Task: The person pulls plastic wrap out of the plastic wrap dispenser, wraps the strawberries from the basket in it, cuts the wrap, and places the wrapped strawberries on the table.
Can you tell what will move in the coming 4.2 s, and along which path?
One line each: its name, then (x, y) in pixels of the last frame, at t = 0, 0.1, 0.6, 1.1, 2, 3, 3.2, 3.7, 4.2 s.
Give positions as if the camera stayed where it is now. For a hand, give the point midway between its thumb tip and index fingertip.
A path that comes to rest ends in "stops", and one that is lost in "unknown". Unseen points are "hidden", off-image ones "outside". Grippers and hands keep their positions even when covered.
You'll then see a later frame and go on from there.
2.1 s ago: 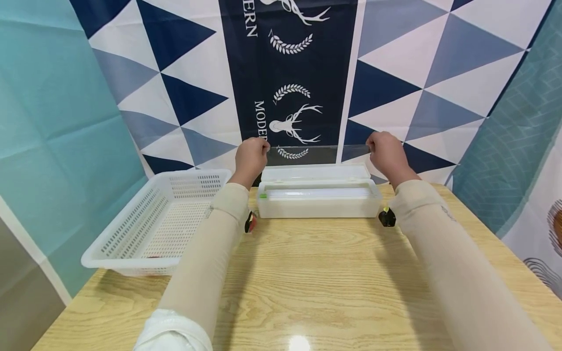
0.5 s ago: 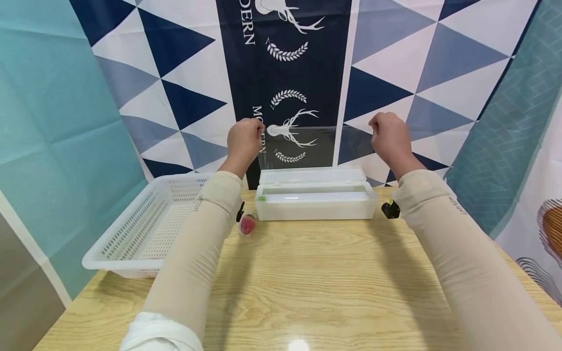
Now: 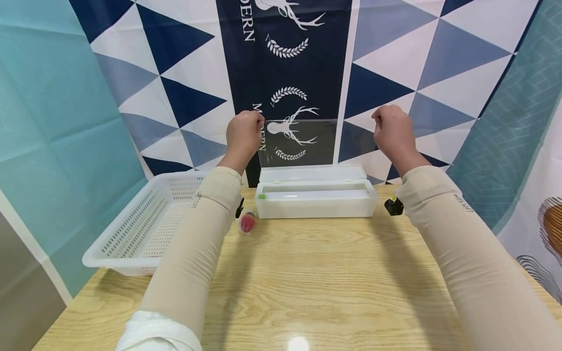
clear plastic wrap sheet: (317, 150) (317, 150) (318, 147) (318, 144) (319, 144) (323, 175) (325, 186) (327, 215) (323, 236)
left hand: (271, 121) (270, 120) (270, 115) (270, 109) (269, 110) (272, 157) (274, 175) (282, 234) (283, 274)
right hand: (386, 119) (387, 118) (390, 111) (393, 106) (396, 105) (421, 165) (422, 179) (415, 233) (395, 264)

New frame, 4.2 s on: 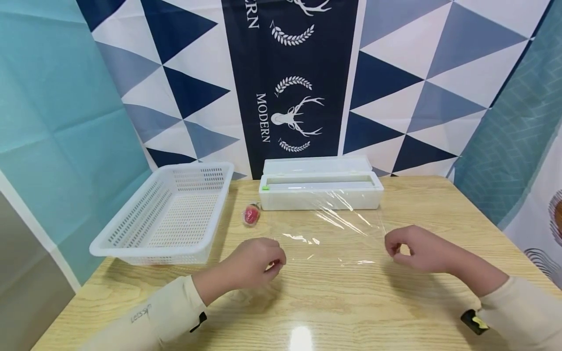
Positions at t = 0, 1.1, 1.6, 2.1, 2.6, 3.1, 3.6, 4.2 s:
left hand: (288, 265) (282, 285) (287, 285) (295, 263) (261, 225) (204, 213) (177, 223) (197, 221)
right hand: (402, 256) (399, 278) (394, 269) (367, 254) (353, 257) (355, 258) stops

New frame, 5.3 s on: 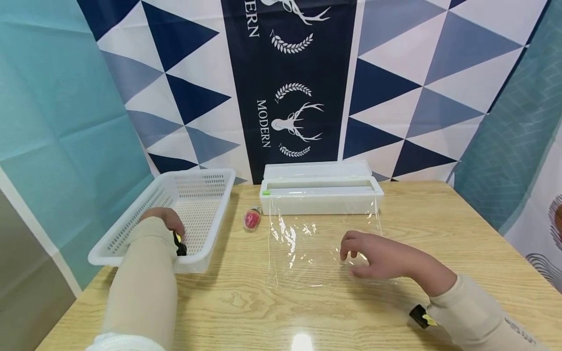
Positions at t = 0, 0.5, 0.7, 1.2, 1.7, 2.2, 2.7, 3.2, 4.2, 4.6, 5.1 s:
red strawberry with green leaves: hidden (177, 218) (187, 209) (204, 198) (228, 204) (252, 215) (281, 232) (309, 242) (330, 253) stops
left hand: (190, 234) (197, 216) (205, 207) (222, 198) (245, 206) (270, 219) (298, 237) (325, 245) (343, 257) (344, 257) (331, 253)
right hand: (357, 266) (357, 268) (357, 268) (359, 268) (362, 270) (362, 271) (363, 270) (364, 268) (367, 268) (369, 268) (379, 270)

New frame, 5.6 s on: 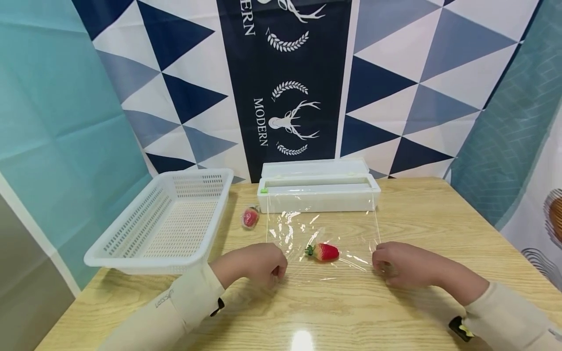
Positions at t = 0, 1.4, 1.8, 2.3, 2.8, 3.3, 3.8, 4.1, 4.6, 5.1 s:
left hand: (282, 280) (273, 284) (269, 281) (267, 281) (279, 284) (282, 286) (280, 282) (279, 270) (281, 260) (282, 255)
right hand: (392, 278) (400, 278) (398, 278) (398, 274) (397, 267) (394, 277) (393, 277) (395, 271) (394, 281) (394, 273)

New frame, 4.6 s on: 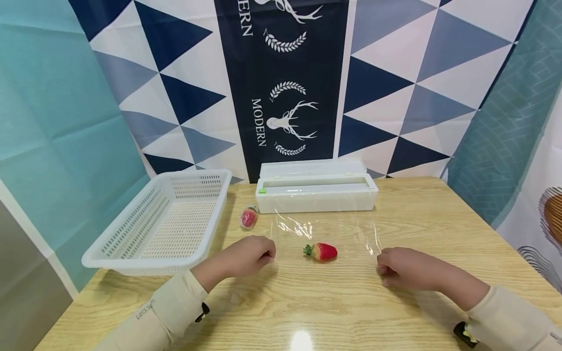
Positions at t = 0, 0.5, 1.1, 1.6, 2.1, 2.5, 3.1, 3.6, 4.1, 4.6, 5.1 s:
left hand: (279, 260) (281, 255) (277, 247) (281, 244) (276, 261) (282, 278) (281, 261) (280, 247) stops
right hand: (392, 280) (392, 272) (391, 250) (385, 245) (387, 251) stops

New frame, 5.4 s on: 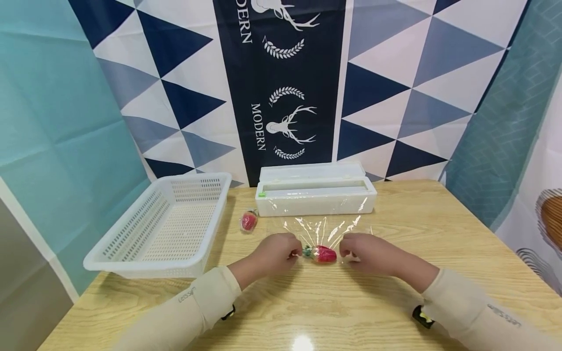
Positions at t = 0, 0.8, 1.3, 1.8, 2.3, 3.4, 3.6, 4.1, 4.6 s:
clear plastic wrap sheet: (320, 231) (319, 227) (319, 223) (319, 218) (319, 215) (318, 207) stops
red strawberry with green leaves: (322, 254) (322, 251) (320, 244) (318, 236) (320, 233) (316, 216) stops
left hand: (304, 257) (316, 255) (317, 242) (315, 230) (321, 234) (321, 216) stops
right hand: (358, 259) (341, 254) (340, 242) (338, 229) (336, 233) (331, 214) (334, 214) (366, 215) (370, 217)

